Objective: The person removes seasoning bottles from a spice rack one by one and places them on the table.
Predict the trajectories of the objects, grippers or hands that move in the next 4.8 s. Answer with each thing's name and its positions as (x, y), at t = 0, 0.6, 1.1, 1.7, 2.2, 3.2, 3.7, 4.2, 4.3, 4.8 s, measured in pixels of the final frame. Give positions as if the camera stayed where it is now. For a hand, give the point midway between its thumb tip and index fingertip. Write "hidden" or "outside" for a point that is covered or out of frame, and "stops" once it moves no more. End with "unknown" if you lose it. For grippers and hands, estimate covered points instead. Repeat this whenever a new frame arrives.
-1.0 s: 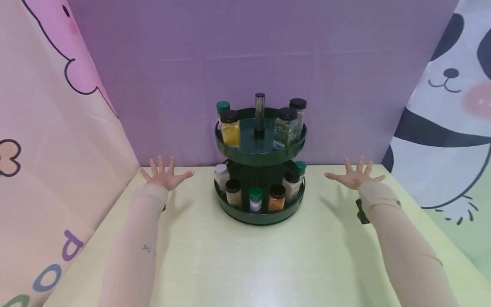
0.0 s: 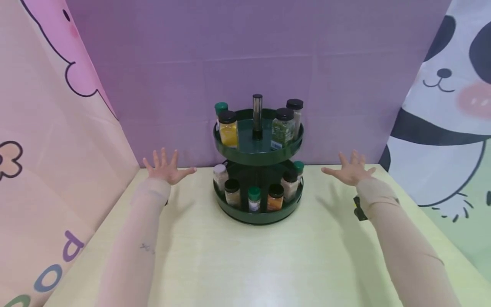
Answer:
left hand: (187, 158) (195, 167) (209, 186) (218, 187) stops
right hand: (333, 160) (331, 171) (324, 182) (321, 185) (317, 186) (303, 167) (299, 166) stops

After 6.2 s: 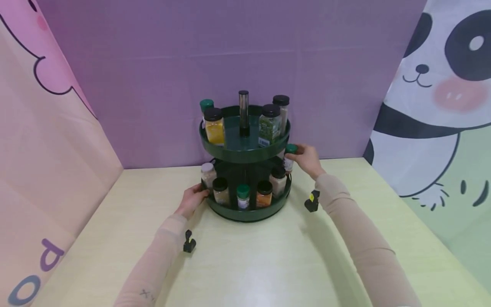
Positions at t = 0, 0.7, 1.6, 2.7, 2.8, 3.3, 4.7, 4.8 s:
small green-capped bottle of red seasoning: (290, 159) (300, 159) (317, 163) (331, 170) (331, 171) (333, 175) stops
right hand: (289, 150) (301, 149) (318, 154) (332, 162) (333, 162) (335, 165) (339, 168) (339, 168)

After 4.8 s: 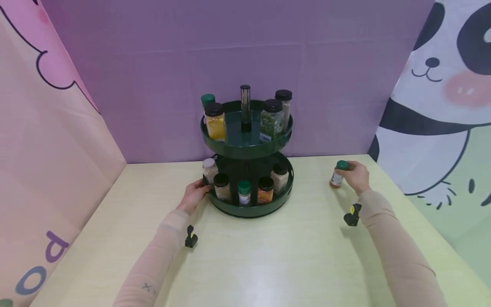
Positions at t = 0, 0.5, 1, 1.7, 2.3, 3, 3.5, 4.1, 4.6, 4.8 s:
right hand: (343, 166) (343, 166) (344, 159) (324, 150) (299, 158) (284, 169) (278, 173) stops

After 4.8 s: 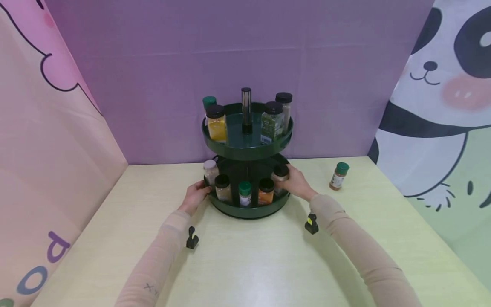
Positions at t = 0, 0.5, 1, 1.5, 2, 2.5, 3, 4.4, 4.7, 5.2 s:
black-lidded jar of white seasoning: (281, 179) (280, 179) (281, 175) (283, 172) (288, 169) (295, 167) (304, 168) (326, 178) (330, 181) (338, 185)
right hand: (278, 176) (278, 175) (279, 172) (282, 167) (286, 164) (294, 162) (304, 163) (326, 175) (330, 177) (338, 180)

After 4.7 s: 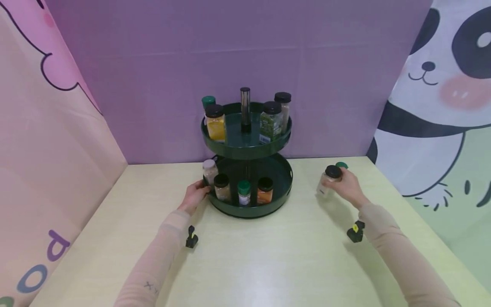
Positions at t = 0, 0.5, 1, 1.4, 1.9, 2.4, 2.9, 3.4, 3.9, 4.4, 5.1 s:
black-lidded jar of white seasoning: (328, 181) (337, 184) (346, 186) (352, 186) (355, 187) stops
right hand: (329, 176) (336, 180) (346, 181) (352, 182) (355, 183) (356, 184) (356, 184) (356, 184) (357, 180) (362, 167) (322, 164)

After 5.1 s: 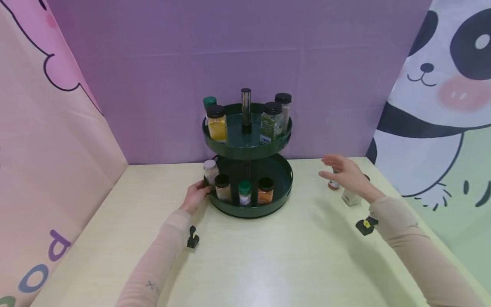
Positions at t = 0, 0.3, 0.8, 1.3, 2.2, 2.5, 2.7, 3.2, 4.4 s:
black-lidded jar of orange seasoning: (265, 191) (265, 191) (265, 191) (265, 191) (266, 191) (266, 191) (267, 190) (268, 187) (280, 178)
right hand: (322, 164) (301, 171) (277, 180) (267, 186) (262, 190) (262, 191) (263, 190) (264, 184) (276, 176)

